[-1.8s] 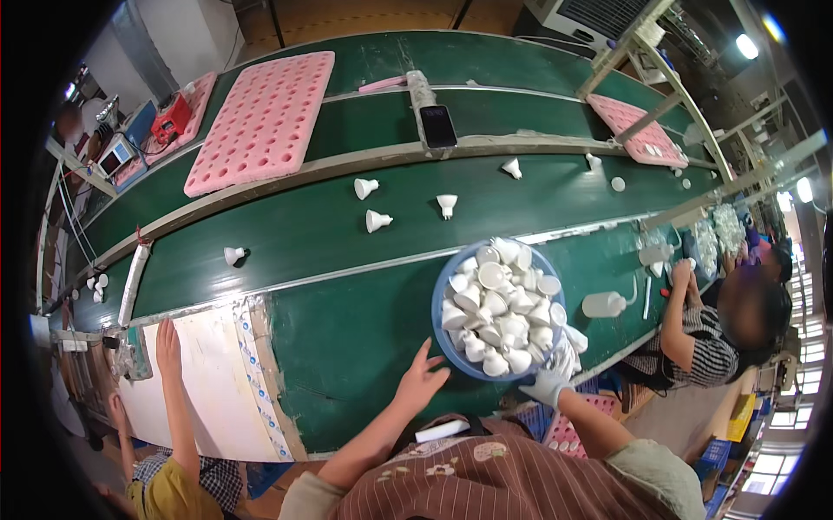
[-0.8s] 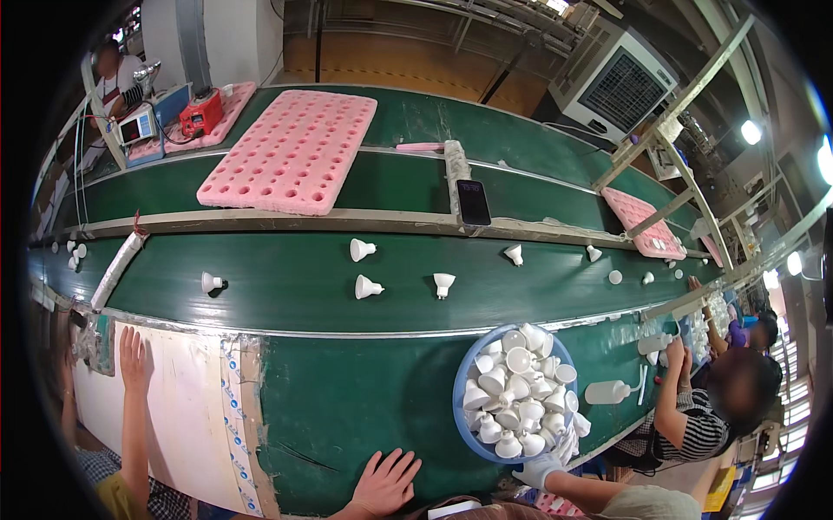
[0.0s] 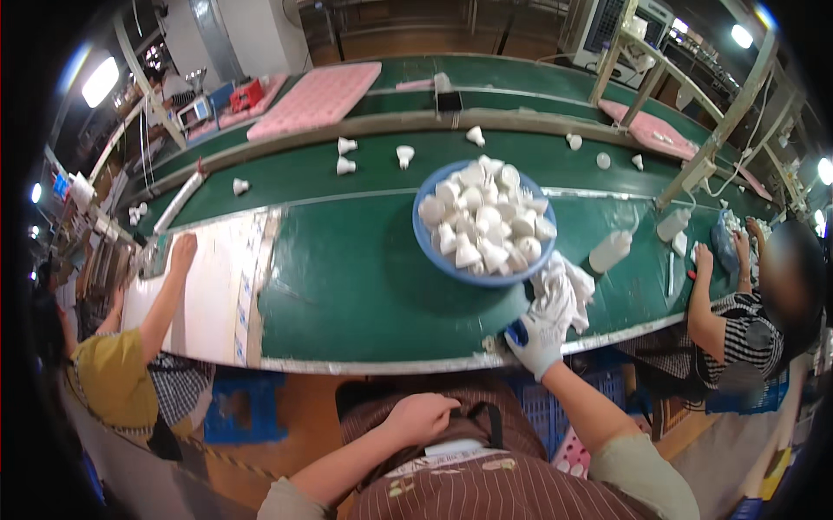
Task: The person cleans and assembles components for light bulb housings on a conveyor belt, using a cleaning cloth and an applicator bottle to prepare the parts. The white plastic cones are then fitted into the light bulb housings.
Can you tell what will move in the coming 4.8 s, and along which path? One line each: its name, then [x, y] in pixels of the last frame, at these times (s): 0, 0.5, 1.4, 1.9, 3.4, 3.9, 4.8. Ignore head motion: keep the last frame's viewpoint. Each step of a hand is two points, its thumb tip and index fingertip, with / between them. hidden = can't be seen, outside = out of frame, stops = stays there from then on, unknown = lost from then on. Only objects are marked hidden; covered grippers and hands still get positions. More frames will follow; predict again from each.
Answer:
white cleaning cloth: [564, 289] [564, 289] [564, 289] [564, 289] [597, 286] [545, 295] [545, 295]
white spotlight bulb: hidden hidden hidden hidden [451, 341] [426, 346] [427, 337]
left hand: [444, 408]/[449, 397] [458, 425]/[455, 426] [378, 427]/[363, 432] [385, 436]/[378, 438] [464, 352]/[459, 333] [441, 360]/[437, 342] [441, 344]/[435, 329]
right hand: [508, 336]/[520, 325] [509, 334]/[522, 327] [501, 338]/[514, 333] [504, 341]/[514, 336] [626, 279]/[620, 271] [620, 288]/[617, 275] [641, 349]/[648, 328]

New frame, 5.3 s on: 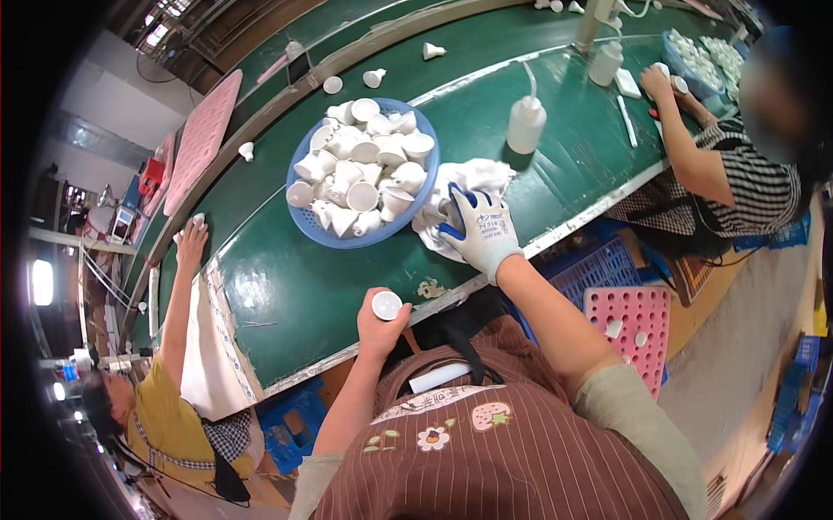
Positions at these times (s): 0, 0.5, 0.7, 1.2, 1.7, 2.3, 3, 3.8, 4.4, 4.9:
white cleaning cloth: [458, 198] [406, 264] [442, 236] [433, 255] [442, 248] [441, 254] hidden hidden [441, 255] [442, 253]
white spotlight bulb: [387, 305] [395, 299] [399, 295] [403, 299] [408, 303] [365, 316] [361, 321] [348, 321] [350, 318] [350, 309]
left hand: [408, 307]/[390, 298] [424, 306]/[413, 277] [429, 297]/[414, 269] [432, 307]/[426, 286] [434, 305]/[417, 291] [387, 322]/[372, 296] [349, 307]/[367, 304] [341, 303]/[349, 302] [344, 311]/[351, 305] [352, 299]/[360, 297]
right hand: [447, 230]/[453, 188] [387, 306]/[391, 281] [414, 277]/[414, 243] [397, 288]/[392, 256] [422, 253]/[416, 230] [430, 251]/[416, 230] unknown

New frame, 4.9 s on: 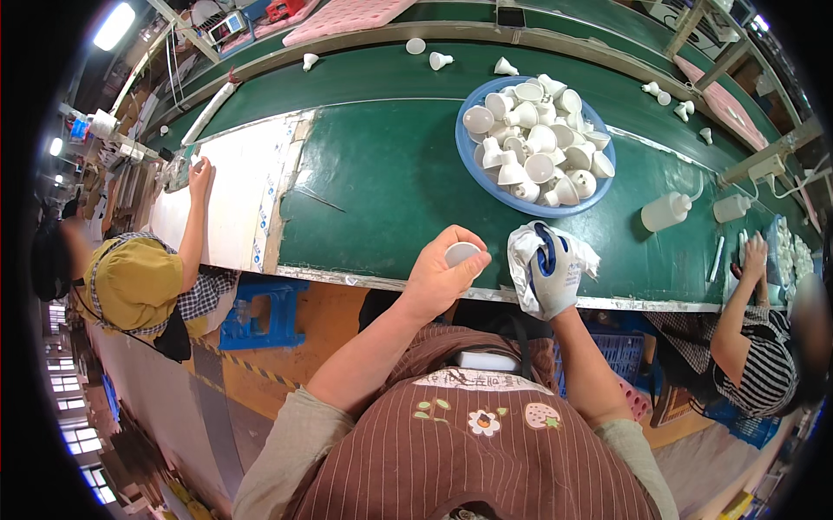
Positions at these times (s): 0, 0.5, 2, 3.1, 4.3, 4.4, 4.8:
white cleaning cloth: [543, 260] [508, 256] [520, 235] stops
white spotlight bulb: [463, 256] [508, 296] [443, 253] [433, 261] stops
left hand: [475, 249]/[479, 251] [506, 263]/[515, 251] [438, 266]/[428, 231] [432, 280]/[424, 246] [443, 280]/[429, 258] [444, 281]/[431, 258] [440, 279]/[431, 251]
right hand: [539, 253]/[541, 228] [527, 252]/[534, 223] [581, 405]/[582, 401] [462, 270]/[462, 238] [461, 281]/[454, 256] [461, 280]/[453, 255] [453, 284]/[448, 252]

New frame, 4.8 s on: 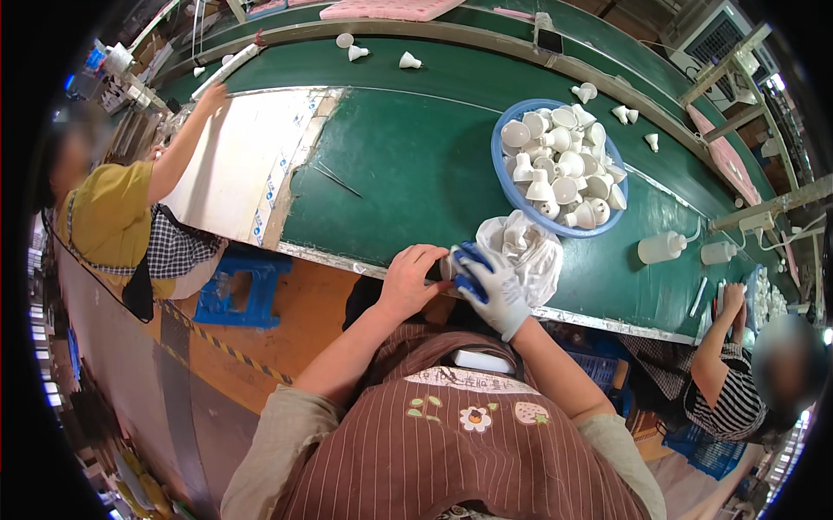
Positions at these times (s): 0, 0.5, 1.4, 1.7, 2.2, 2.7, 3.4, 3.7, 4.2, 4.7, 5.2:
white spotlight bulb: [448, 266] [448, 268] [454, 276] [457, 270] [454, 258] [457, 270] [481, 283] [492, 298] [465, 282] [449, 277] [458, 263]
white spotlight bulb: hidden hidden [464, 248] [466, 244] [472, 246] [472, 253] [485, 248] [488, 262] hidden hidden hidden
left hand: [448, 281]/[445, 252] [446, 269]/[443, 263] [449, 258]/[465, 291] [449, 254]/[470, 280] [437, 248]/[464, 267] [444, 253]/[462, 277] [468, 259]/[476, 303] [472, 264]/[475, 314] [442, 250]/[455, 300] [426, 250]/[441, 296] [432, 246]/[456, 276]
right hand: [461, 287]/[461, 255] [474, 285]/[468, 254] [479, 272]/[466, 246] [479, 287]/[476, 252] [480, 290]/[476, 262] [480, 291]/[477, 265] [508, 266]/[491, 247] [510, 276]/[497, 260] [553, 226]/[559, 212] [564, 235]/[569, 209] [538, 279]/[547, 250]

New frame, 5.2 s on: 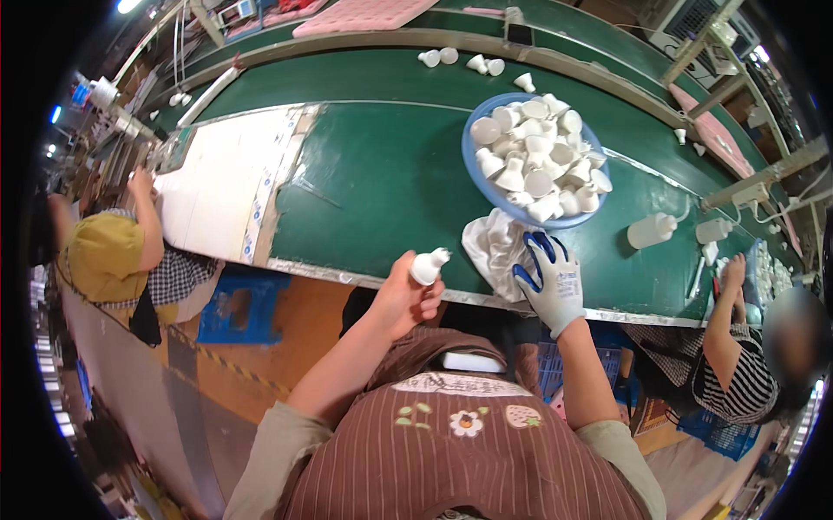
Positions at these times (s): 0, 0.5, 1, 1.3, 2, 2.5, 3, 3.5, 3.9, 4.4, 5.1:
white cleaning cloth: [500, 251] [458, 257] [481, 284] [488, 279] [484, 279] [486, 280] [485, 284] [466, 277] [462, 272] [475, 276] [472, 282]
white spotlight bulb: [428, 266] [419, 267] [408, 269] [404, 258] [474, 72] stops
white spotlight bulb: [484, 131] [484, 131] [484, 131] [484, 131] [484, 131] [483, 138] [457, 138] [456, 183] [455, 230] [453, 285] [438, 270]
left hand: [409, 253]/[435, 280] [441, 271]/[453, 273] [388, 250]/[420, 274] [394, 246]/[428, 276] [478, 117]/[468, 103] [478, 152]/[480, 133] [468, 141]/[461, 137] [465, 287]/[462, 273] [470, 292]/[465, 275] [470, 288]/[464, 280] [461, 296]/[450, 256]
right hand: [521, 276]/[526, 245] [458, 270]/[452, 239] [518, 251]/[515, 241] [528, 270]/[532, 256] [513, 283]/[520, 261] [512, 285]/[520, 262] [513, 285]/[519, 263] [465, 280]/[473, 250] [448, 274]/[449, 236] [464, 244]/[470, 220] [484, 248]/[487, 226]

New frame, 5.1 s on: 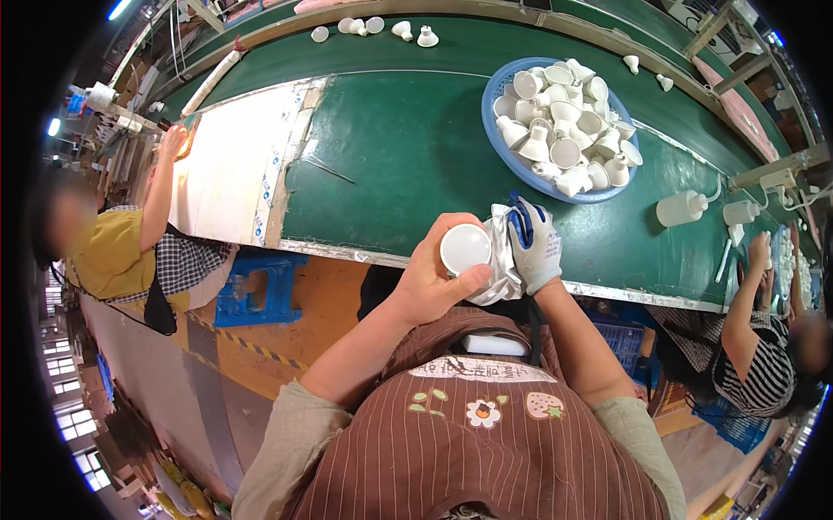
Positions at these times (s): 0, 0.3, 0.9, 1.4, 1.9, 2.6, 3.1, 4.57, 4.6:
white cleaning cloth: [500, 257] [501, 256] [499, 256] [495, 258] [493, 258] [492, 258] [491, 258] [477, 254] [464, 264]
white spotlight bulb: [465, 250] [457, 241] [456, 260] [448, 261] [446, 253] [442, 250] [443, 253] [440, 239] [440, 239]
left hand: [489, 276]/[477, 231] [482, 261]/[475, 222] [465, 248]/[468, 248] [457, 247]/[463, 245] [456, 244]/[460, 241] [449, 242]/[455, 239] [453, 247]/[455, 241] [432, 211]/[452, 221] [436, 213]/[453, 221]
right hand: [511, 221]/[515, 197] [511, 220]/[516, 197] [511, 221]/[516, 197] [512, 220]/[515, 197] [511, 221]/[515, 197] [512, 221]/[515, 198] [512, 221]/[516, 198] [491, 231]/[498, 193] [479, 235]/[483, 196]

